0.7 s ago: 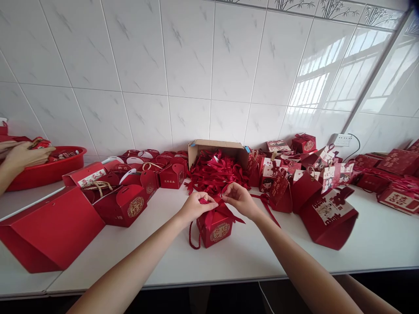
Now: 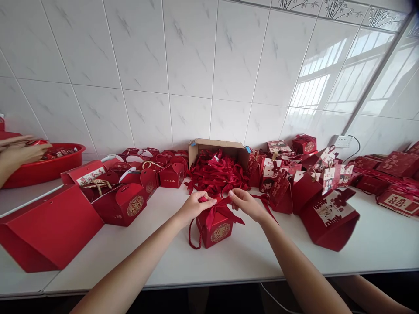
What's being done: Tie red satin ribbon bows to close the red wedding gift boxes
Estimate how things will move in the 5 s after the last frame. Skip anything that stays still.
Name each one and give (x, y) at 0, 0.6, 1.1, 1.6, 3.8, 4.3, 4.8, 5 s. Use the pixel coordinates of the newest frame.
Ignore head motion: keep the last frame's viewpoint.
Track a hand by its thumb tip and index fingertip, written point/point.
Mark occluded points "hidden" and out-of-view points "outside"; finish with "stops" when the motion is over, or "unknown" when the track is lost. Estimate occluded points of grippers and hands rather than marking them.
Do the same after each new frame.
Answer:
left hand: (218, 202)/(209, 205) (219, 208)/(201, 205) (219, 209)/(207, 209) (215, 198)/(207, 204) (195, 191)/(192, 196) (196, 195)/(193, 197) (196, 198)/(193, 200) (192, 197)/(189, 198)
right hand: (227, 194)/(231, 201) (224, 196)/(237, 206) (225, 196)/(237, 206) (235, 188)/(234, 200) (347, 163)/(361, 165) (348, 155)/(347, 159) (242, 185)/(246, 186) (240, 192)/(242, 189)

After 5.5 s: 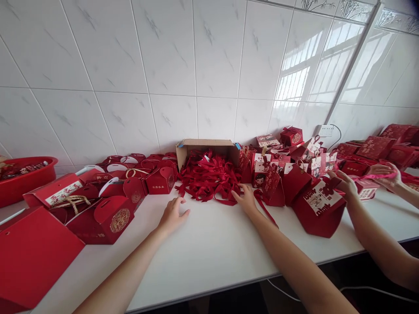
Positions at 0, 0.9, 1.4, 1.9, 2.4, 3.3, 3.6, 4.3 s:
small red gift box with gold emblem: (160, 181) (160, 181) (160, 180) (162, 187) (171, 189) (203, 198) (201, 194) (200, 190)
red satin ribbon: hidden hidden hidden (227, 165) (235, 159) (211, 173) (211, 179) (211, 189)
pile of red satin ribbons: (209, 179) (207, 171) (202, 173) (204, 163) stops
left hand: (188, 209)/(187, 204) (205, 190)/(203, 178) (167, 163)/(157, 159) (169, 180)/(158, 168) unknown
right hand: (232, 192)/(236, 185) (216, 193)/(217, 181) (217, 188)/(218, 178) (230, 163)/(230, 164) (240, 149)/(242, 148) (212, 179)/(211, 178) (212, 182)/(212, 178) (215, 176)/(218, 191)

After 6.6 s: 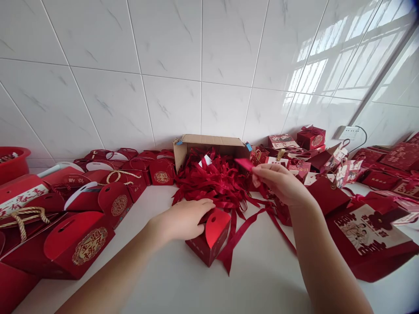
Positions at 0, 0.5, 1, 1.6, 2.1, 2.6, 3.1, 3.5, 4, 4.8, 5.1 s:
small red gift box with gold emblem: (209, 235) (202, 230) (200, 230) (199, 231) (199, 232) (199, 230) (207, 232) (209, 233) (219, 239) stops
red satin ribbon: (242, 229) (237, 231) (234, 230) (233, 233) (231, 234) (231, 225) (234, 214) (237, 219) (237, 232) stops
left hand: (204, 224)/(216, 210) (206, 217)/(209, 203) (205, 216)/(204, 210) (202, 209)/(204, 217) (205, 194)/(208, 201) (196, 220)/(185, 218) (204, 225)/(190, 222) (201, 206)/(196, 212) (205, 208)/(201, 214) (206, 212)/(204, 215) (205, 213)/(203, 216)
right hand: (253, 169)/(257, 182) (223, 210)/(239, 217) (222, 208)/(238, 214) (215, 213)/(229, 220) (212, 198)/(208, 194) (227, 181)/(225, 189) (262, 170)/(257, 180) (249, 177)/(253, 196) (209, 203)/(222, 211) (213, 204)/(222, 211) (211, 206)/(211, 205)

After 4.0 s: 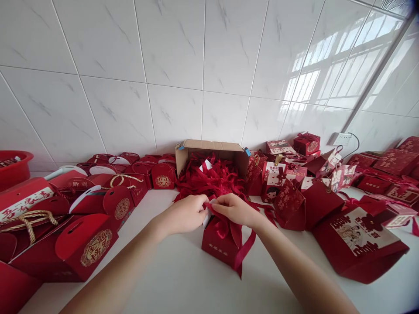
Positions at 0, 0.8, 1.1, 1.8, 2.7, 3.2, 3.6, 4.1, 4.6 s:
red satin ribbon: (238, 234) (237, 235) (237, 235) (233, 224) (237, 205) (241, 238) (241, 238) (242, 239) hidden
left hand: (208, 210)/(204, 216) (209, 214)/(206, 217) (208, 215)/(206, 219) (219, 210)/(211, 209) (214, 224)/(208, 220) (204, 212)/(211, 205) (205, 214)/(213, 205) (208, 209)/(208, 211) unknown
right hand: (212, 206)/(224, 213) (214, 206)/(223, 214) (213, 209)/(213, 207) (214, 192)/(220, 193) (258, 169)/(254, 173) (216, 201)/(218, 210) unknown

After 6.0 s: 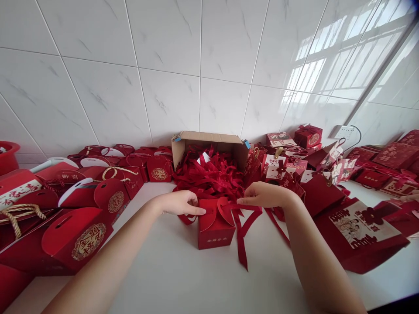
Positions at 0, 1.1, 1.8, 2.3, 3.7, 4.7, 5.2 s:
small red gift box with gold emblem: (215, 225) (218, 228) (208, 235) (208, 237) (210, 236) (215, 248) (207, 246)
red satin ribbon: (238, 218) (232, 200) (225, 191) (229, 187) (226, 190) (234, 197) (233, 197)
left hand: (207, 213)/(195, 215) (178, 171)/(175, 173) (172, 166)/(173, 168) (191, 147)/(191, 155) (195, 151)/(191, 150) (182, 152)/(177, 148) (190, 154)/(188, 150)
right hand: (236, 202)/(259, 202) (252, 171)/(250, 181) (285, 157)/(244, 162) (243, 164)/(237, 159) (244, 165)/(238, 154) (256, 160)/(260, 150) (247, 163)/(248, 155)

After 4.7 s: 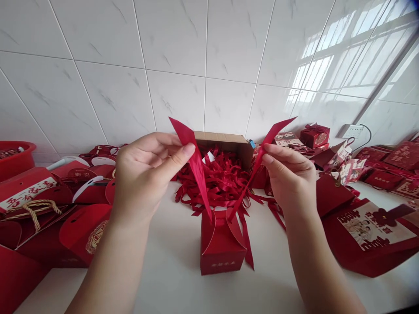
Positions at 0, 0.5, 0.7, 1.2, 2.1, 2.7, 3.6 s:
small red gift box with gold emblem: (222, 245) (214, 243) stops
red satin ribbon: (243, 194) (242, 194) (231, 167) (227, 175) (225, 191) (220, 200) (218, 221)
left hand: (193, 149)/(189, 145) (201, 151)/(198, 147) (225, 167)/(218, 159) (232, 174)/(223, 176) (221, 192)/(224, 182) unknown
right hand: (264, 158)/(269, 147) (255, 160)/(257, 153) (241, 169)/(240, 151) (230, 185)/(223, 175) (233, 185)/(224, 189) (235, 197)/(222, 197) (288, 239)/(276, 233)

